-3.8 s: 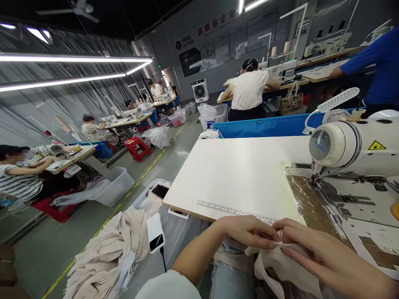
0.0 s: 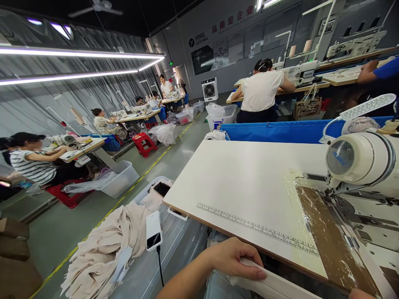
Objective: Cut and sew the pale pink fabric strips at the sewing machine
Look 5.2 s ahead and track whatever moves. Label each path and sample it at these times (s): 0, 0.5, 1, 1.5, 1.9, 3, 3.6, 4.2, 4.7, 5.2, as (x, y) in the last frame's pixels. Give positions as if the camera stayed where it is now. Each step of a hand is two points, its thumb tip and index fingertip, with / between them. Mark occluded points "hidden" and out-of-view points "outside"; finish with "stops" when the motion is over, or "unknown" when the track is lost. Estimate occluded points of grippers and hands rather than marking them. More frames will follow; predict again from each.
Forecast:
pale pink fabric strip: (281, 287) (286, 286) (312, 291) (305, 292) (290, 290) (274, 273) (276, 282) stops
red and yellow scissors: outside outside outside outside outside outside (366, 282) (370, 288) (366, 291) (354, 288)
left hand: (266, 283)/(260, 276) (253, 262)/(249, 262) (248, 245)/(244, 245) (247, 224)/(245, 228) (251, 222)/(247, 224) (287, 262)/(281, 267) (293, 273)/(283, 279) (284, 268)/(278, 273) (287, 277)/(278, 282) (285, 277)/(278, 282)

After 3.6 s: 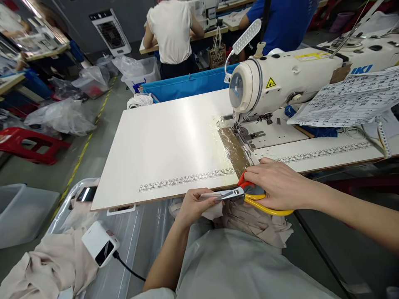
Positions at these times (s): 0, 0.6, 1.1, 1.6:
right hand: (241, 198)/(255, 189) (246, 195)/(255, 191) (244, 195)/(252, 194) (242, 199)/(247, 192)

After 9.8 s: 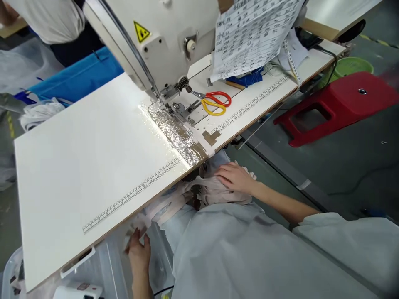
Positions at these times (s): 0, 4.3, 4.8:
pale pink fabric strip: hidden (194, 142) (201, 136)
right hand: (217, 176)/(215, 177) (227, 129)/(224, 117) (239, 113)/(240, 101)

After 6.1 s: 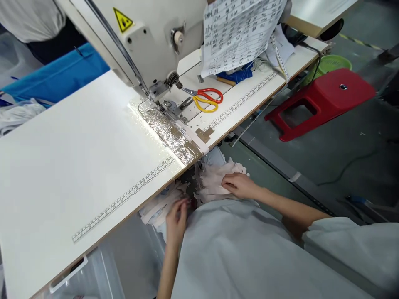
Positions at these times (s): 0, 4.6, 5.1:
pale pink fabric strip: hidden (174, 149) (178, 191)
left hand: (185, 205)/(186, 202) (144, 199)/(137, 186) (143, 230)/(137, 224)
right hand: (222, 185)/(224, 189) (228, 122)/(225, 107) (219, 170)/(215, 170)

